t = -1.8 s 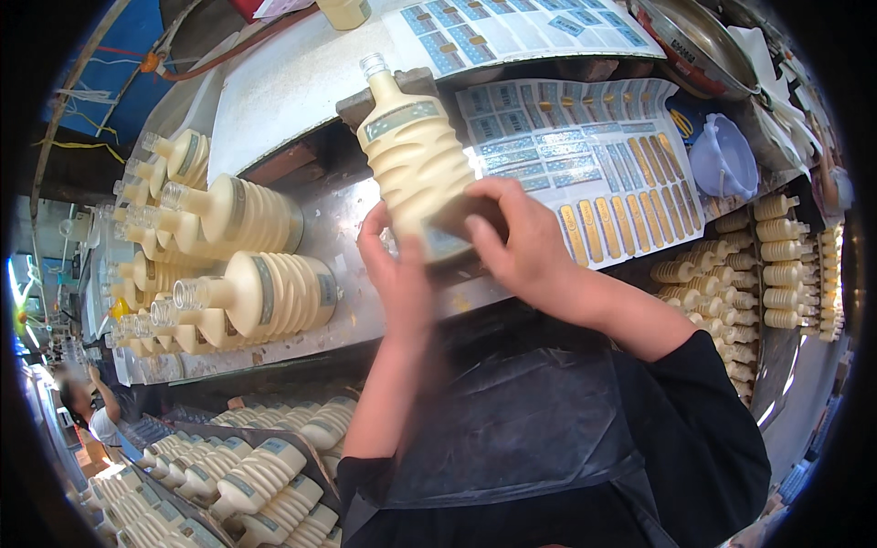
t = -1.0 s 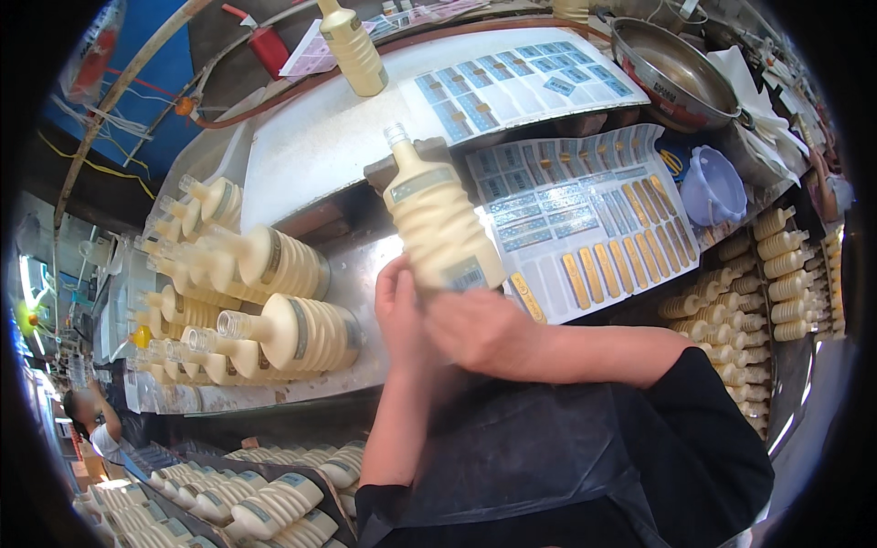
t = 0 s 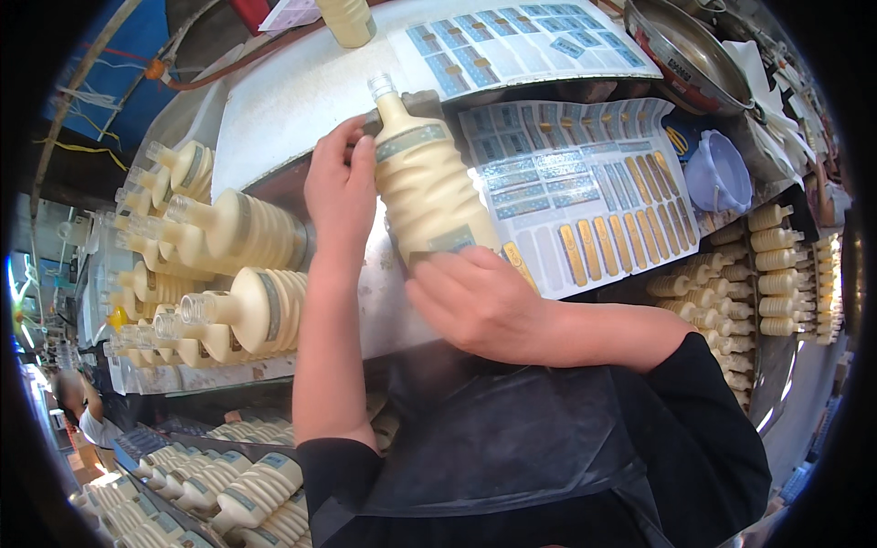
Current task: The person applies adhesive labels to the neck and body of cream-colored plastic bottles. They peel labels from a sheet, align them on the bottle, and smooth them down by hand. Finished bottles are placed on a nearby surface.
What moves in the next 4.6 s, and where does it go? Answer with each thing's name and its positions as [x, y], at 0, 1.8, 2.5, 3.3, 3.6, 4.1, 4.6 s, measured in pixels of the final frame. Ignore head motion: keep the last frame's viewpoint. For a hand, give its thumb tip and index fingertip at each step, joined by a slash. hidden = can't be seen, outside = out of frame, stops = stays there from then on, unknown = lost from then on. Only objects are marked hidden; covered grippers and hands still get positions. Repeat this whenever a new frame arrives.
cream ribbed bottle: [428, 185] [228, 46] [301, 22] stops
cream ribbed bottle: hidden [662, 347] [646, 328] [713, 306] [615, 245] [429, 194] [430, 195]
brown scraper card: [422, 260] hidden hidden hidden hidden [513, 239] [526, 243]
left hand: [368, 138]/[360, 120] outside [283, 26]/[263, 22] [518, 87]/[501, 39] [598, 307]/[580, 163] [442, 194]/[392, 158] [441, 204]/[367, 164]
right hand: [445, 306]/[435, 292] [653, 347]/[666, 354] [659, 327]/[665, 331] [755, 315]/[764, 304] [686, 145]/[668, 129] [457, 197]/[452, 169] [492, 190]/[486, 164]

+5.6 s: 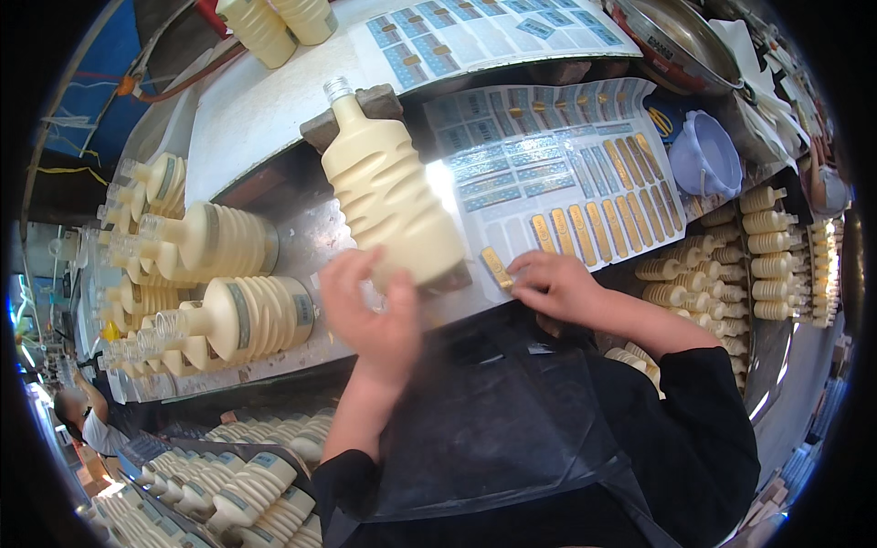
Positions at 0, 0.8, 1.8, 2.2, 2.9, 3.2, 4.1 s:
brown scraper card: [550, 322] [544, 264] [506, 200] [487, 172] [453, 201] [453, 204] [448, 205]
gold strip label: [496, 267] [461, 194] [393, 150] [366, 134] [370, 161] stops
left hand: [407, 276]/[377, 250] [445, 200]/[430, 176] [371, 202]/[318, 172] [371, 196]/[321, 165] [325, 168]/[342, 159] [327, 166]/[342, 159] [347, 164]/[336, 157]
right hand: [518, 289]/[518, 285] [484, 202]/[466, 210] outside/[698, 4] [395, 116]/[414, 141] [398, 144]/[408, 155] [398, 147]/[405, 147] [387, 152]/[390, 140]

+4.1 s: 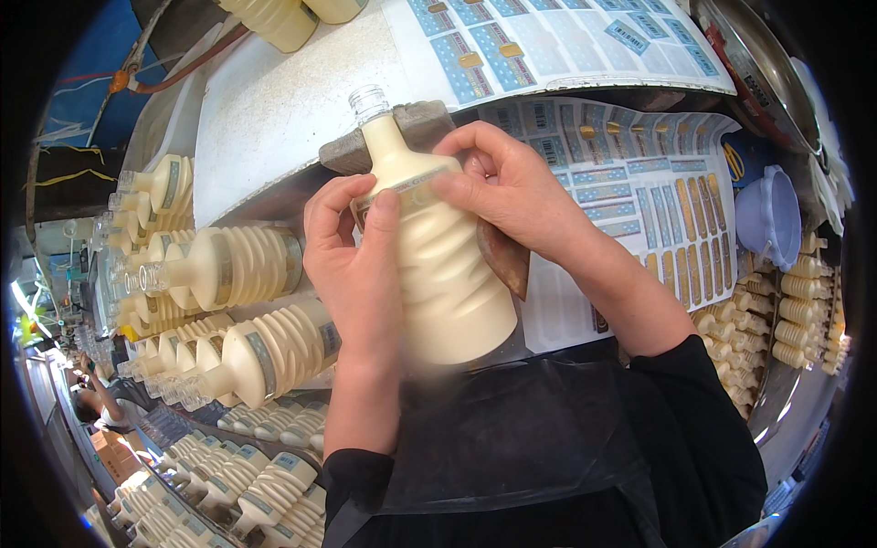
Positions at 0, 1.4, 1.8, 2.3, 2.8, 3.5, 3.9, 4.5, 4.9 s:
brown scraper card: [504, 259] [512, 256] [459, 187] [440, 218] [516, 169] [504, 253] [508, 252] stops
gold strip label: [412, 193] [416, 191] [382, 204] [416, 194] [415, 196] [411, 192] [414, 193] stops
left hand: [384, 197]/[369, 184] [394, 196]/[376, 177] [394, 195]/[377, 175] [363, 197]/[371, 176] [350, 203]/[384, 177] [366, 194]/[385, 169] [355, 193]/[389, 168] [367, 195]/[385, 177] [367, 188]/[382, 180]
right hand: [436, 184]/[440, 162] [449, 166]/[440, 157] [468, 172]/[463, 137] [468, 217]/[446, 189] [521, 137]/[506, 130] [438, 180]/[445, 156] [443, 178]/[445, 153] [453, 173]/[450, 150] [447, 178]/[447, 153]

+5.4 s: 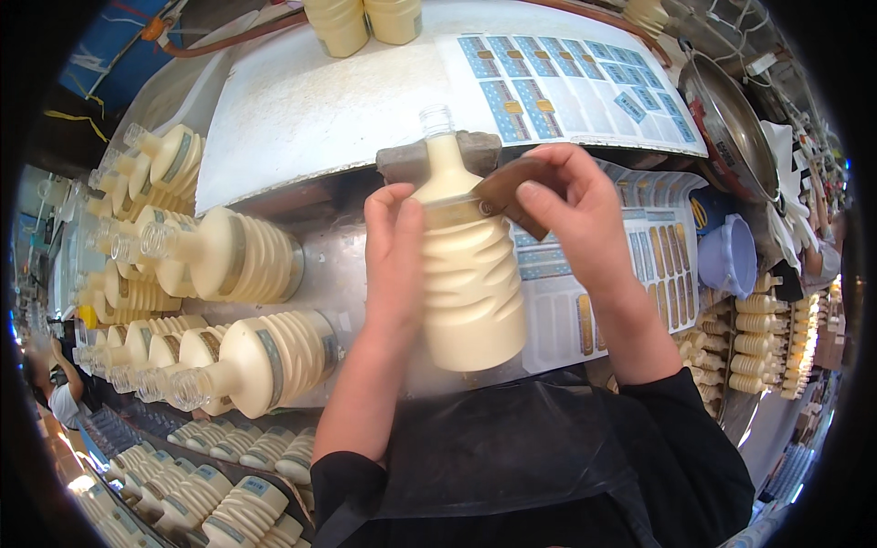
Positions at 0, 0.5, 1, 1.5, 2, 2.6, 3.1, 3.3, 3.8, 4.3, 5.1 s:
cream ribbed bottle: [465, 266] [462, 265] [464, 268] [461, 270] [458, 268] [461, 272] [469, 271] [469, 265] [459, 266] [463, 299] [453, 263]
brown scraper card: [515, 193] [429, 218] [468, 180] [468, 166] [491, 164] [423, 152] [448, 151] [481, 152] [490, 160] [393, 148] [507, 155]
left hand: [409, 200]/[413, 189] [388, 207]/[413, 197] [433, 191]/[428, 181] [415, 190]/[425, 181] [397, 202]/[420, 186] [411, 197]/[430, 171] [398, 197]/[435, 176] [429, 198]/[438, 186] [385, 201]/[431, 190] [378, 196]/[433, 172] [381, 210]/[410, 201]
right hand: [525, 182]/[518, 164] [441, 274]/[426, 252] [487, 182]/[485, 143] [485, 174]/[487, 133] [507, 168]/[509, 133] [444, 179]/[442, 129] [471, 165]/[458, 122] [501, 157]/[493, 118] [510, 165]/[507, 128] [396, 195]/[393, 148] [521, 161]/[527, 127]

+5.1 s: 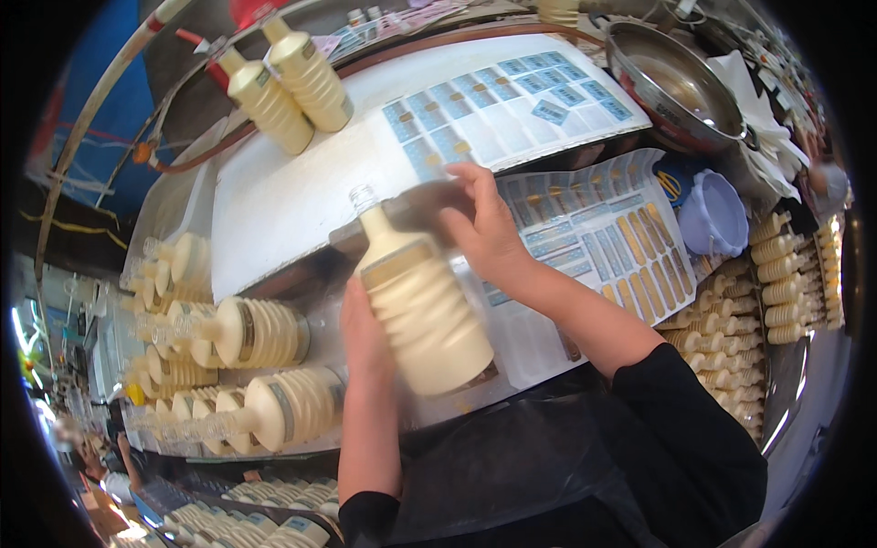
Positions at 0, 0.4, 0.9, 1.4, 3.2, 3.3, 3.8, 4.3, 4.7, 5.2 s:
brown scraper card: [436, 205] [549, 204] [607, 240] hidden [520, 380] [520, 382] [527, 371] [521, 384] [522, 385] [531, 378]
blue label with gold emblem: [456, 148] [456, 148] [456, 148] [459, 152] [448, 360] stops
left hand: [350, 279]/[376, 265] [414, 338]/[369, 299] [414, 340]/[362, 302] [424, 353]/[363, 316] [423, 354]/[383, 325] [423, 355]/[382, 325] [404, 361]/[379, 327] [413, 365]/[389, 335] [415, 364]/[390, 334] [454, 372]/[396, 337]
right hand: [449, 207]/[446, 175] [532, 154]/[532, 170] [583, 187]/[584, 185] [479, 187]/[470, 181] [461, 344]/[464, 305] [461, 345]/[462, 306] [469, 334]/[462, 302] [473, 340]/[462, 303] [468, 344]/[468, 302] [483, 329]/[469, 306]

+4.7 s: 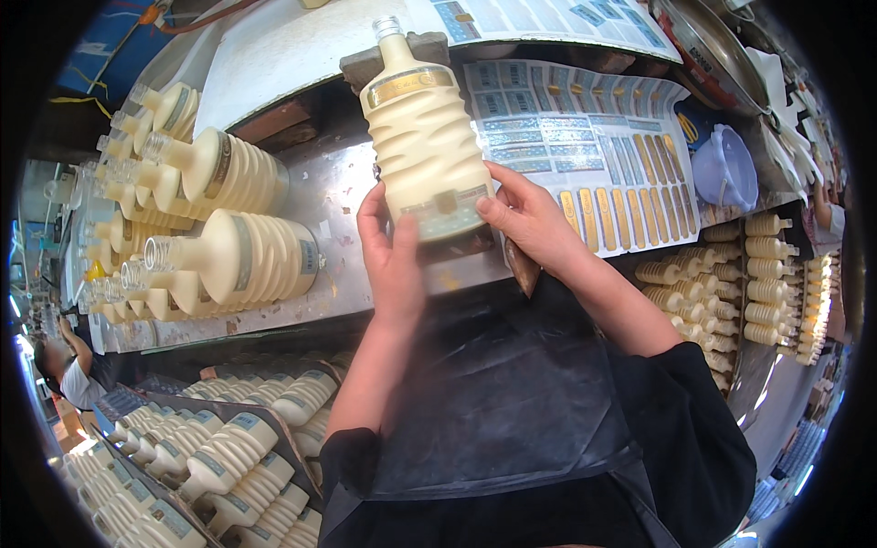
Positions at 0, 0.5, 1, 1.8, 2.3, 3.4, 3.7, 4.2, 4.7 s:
brown scraper card: [522, 266] [534, 258] [538, 246] [529, 257] [518, 260] [422, 250] [458, 209] [512, 201] [428, 232]
blue label with gold emblem: [447, 214] [451, 210] [459, 205] [442, 216] [442, 217] [449, 206] [436, 217] [442, 212] [478, 195]
left hand: [408, 215]/[384, 184] [450, 236]/[391, 185] [451, 233]/[391, 182] [418, 234]/[383, 188] [405, 210]/[385, 186] [392, 212]/[385, 184] [387, 203]/[377, 178] [432, 231]/[380, 184] [458, 219]/[409, 176]
right hand: [472, 202]/[475, 166] [491, 186]/[476, 168] [506, 174]/[482, 168] [491, 185]/[470, 170] [474, 196]/[465, 171] [471, 251]/[449, 239] [481, 210]/[480, 175] [515, 199]/[513, 165] [482, 256]/[465, 245]

